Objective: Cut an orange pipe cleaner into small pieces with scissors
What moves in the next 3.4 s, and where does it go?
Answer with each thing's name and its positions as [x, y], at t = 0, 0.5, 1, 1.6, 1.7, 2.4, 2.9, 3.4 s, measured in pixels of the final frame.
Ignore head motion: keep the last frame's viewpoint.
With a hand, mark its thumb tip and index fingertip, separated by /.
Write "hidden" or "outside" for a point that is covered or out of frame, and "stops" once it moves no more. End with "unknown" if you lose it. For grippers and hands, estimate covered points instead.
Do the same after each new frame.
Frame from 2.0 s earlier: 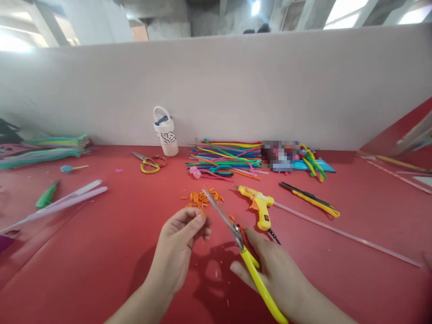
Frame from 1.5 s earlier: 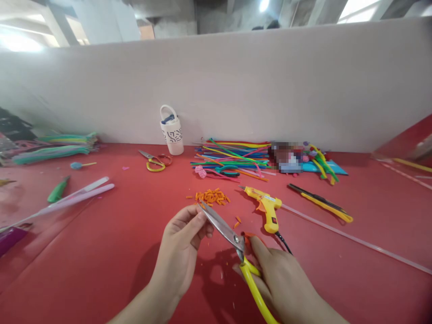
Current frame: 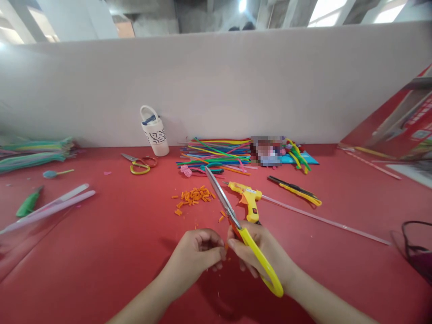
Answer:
large scissors with yellow and red handles: [242, 231] [250, 214] [252, 204] [242, 212] [242, 212] [233, 232] [228, 241] [227, 242]
short orange pipe cleaner piece: [226, 248] [235, 227] [233, 227] [233, 227] [233, 227] hidden hidden hidden
short orange pipe cleaner piece: [178, 212] [178, 212] [178, 211] [178, 210] [179, 211] [222, 240] hidden hidden
left hand: [227, 252]/[223, 251] [223, 242]/[218, 254] [196, 211]/[193, 228] [175, 214]/[180, 215] [176, 215]/[180, 217] [226, 245]/[216, 235] [217, 256]/[223, 251] [218, 254]/[223, 260]
right hand: [227, 242]/[232, 245] [236, 223]/[240, 229] [242, 213]/[246, 216] [237, 221]/[245, 225] [236, 222]/[246, 226] [224, 243]/[232, 246] [226, 250]/[237, 251] [227, 251]/[240, 251]

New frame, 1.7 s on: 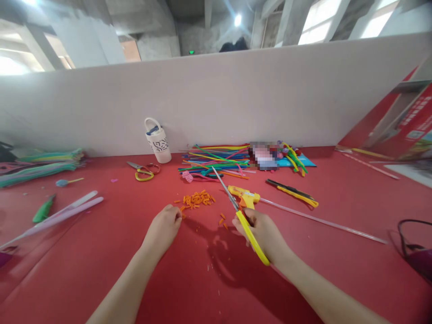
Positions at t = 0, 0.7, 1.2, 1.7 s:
large scissors with yellow and red handles: [240, 214] [231, 233] [227, 241] [226, 242]
short orange pipe cleaner piece: [181, 214] [220, 239] hidden hidden
left hand: [178, 218]/[182, 221] [224, 245]/[216, 236] [216, 256]/[222, 251] [217, 254]/[222, 259]
right hand: [235, 224]/[243, 227] [223, 243]/[231, 246] [225, 250]/[235, 250] [226, 251]/[238, 251]

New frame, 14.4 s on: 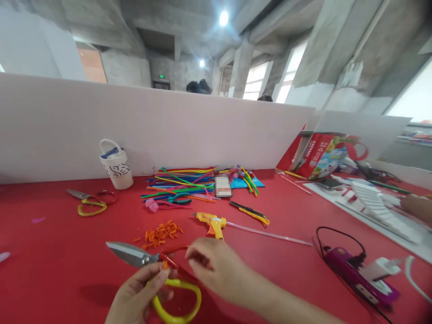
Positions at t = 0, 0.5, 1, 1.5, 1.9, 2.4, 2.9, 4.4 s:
large scissors with yellow and red handles: [161, 268] [187, 246] [202, 287] [202, 289] [205, 287] [201, 282] [201, 284] [201, 287]
short orange pipe cleaner piece: hidden [178, 279] [164, 271] [156, 271] [165, 267] [156, 266] [154, 269] hidden
right hand: [195, 256]/[188, 259] [201, 264]/[204, 261] [190, 307]/[207, 300] [201, 301]/[205, 293] [200, 296]/[209, 298] [203, 294]/[207, 284] [199, 300]/[207, 288] [204, 297]/[209, 294]

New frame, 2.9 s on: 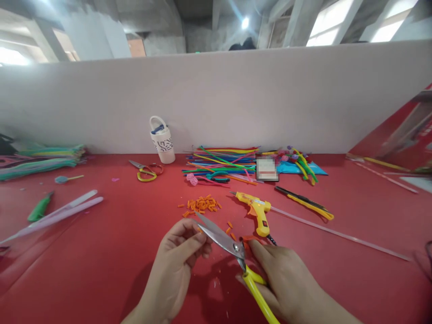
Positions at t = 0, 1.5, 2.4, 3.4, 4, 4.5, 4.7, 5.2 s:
large scissors with yellow and red handles: [242, 257] [242, 259] [260, 246] [251, 262] [242, 257] stops
short orange pipe cleaner piece: [200, 230] hidden [232, 256] [242, 274] [200, 228] [194, 221] stops
left hand: [205, 234]/[200, 239] [200, 229]/[198, 227] [236, 259]/[232, 261] [243, 285]/[242, 281] [207, 232]/[203, 236] [199, 226]/[199, 230] stops
right hand: [240, 271]/[248, 263] [246, 270]/[251, 269] [243, 256]/[244, 260] [250, 279]/[253, 277] [236, 274]/[250, 266] [243, 268]/[247, 263] [244, 267]/[248, 262] [240, 266]/[250, 268]

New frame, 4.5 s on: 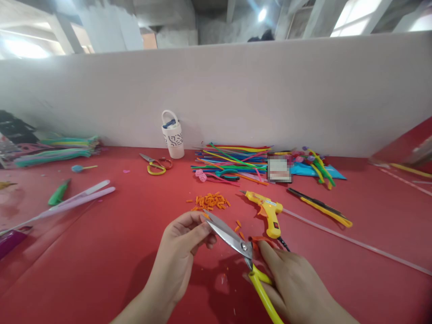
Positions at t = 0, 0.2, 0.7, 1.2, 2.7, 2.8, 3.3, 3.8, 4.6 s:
large scissors with yellow and red handles: [249, 256] [250, 255] [249, 256] [249, 255] [268, 256] [267, 256] [253, 259] [249, 259] [249, 259]
short orange pipe cleaner piece: [206, 217] [206, 216] [206, 219] [205, 218] [253, 273] [254, 273] [212, 221] [206, 217] [205, 217]
left hand: [212, 222]/[212, 226] [212, 223]/[211, 226] [212, 222]/[211, 226] [213, 223]/[211, 226] [250, 273]/[246, 279] [252, 281]/[249, 281] [216, 226]/[212, 231] [209, 224]/[209, 231] [209, 222]/[208, 228]
right hand: [253, 268]/[257, 263] [253, 266]/[258, 263] [250, 265]/[261, 269] [254, 264]/[263, 268] [258, 276]/[266, 277] [257, 275]/[266, 277] [242, 276]/[262, 271] [246, 269]/[258, 266] [250, 271]/[260, 270]

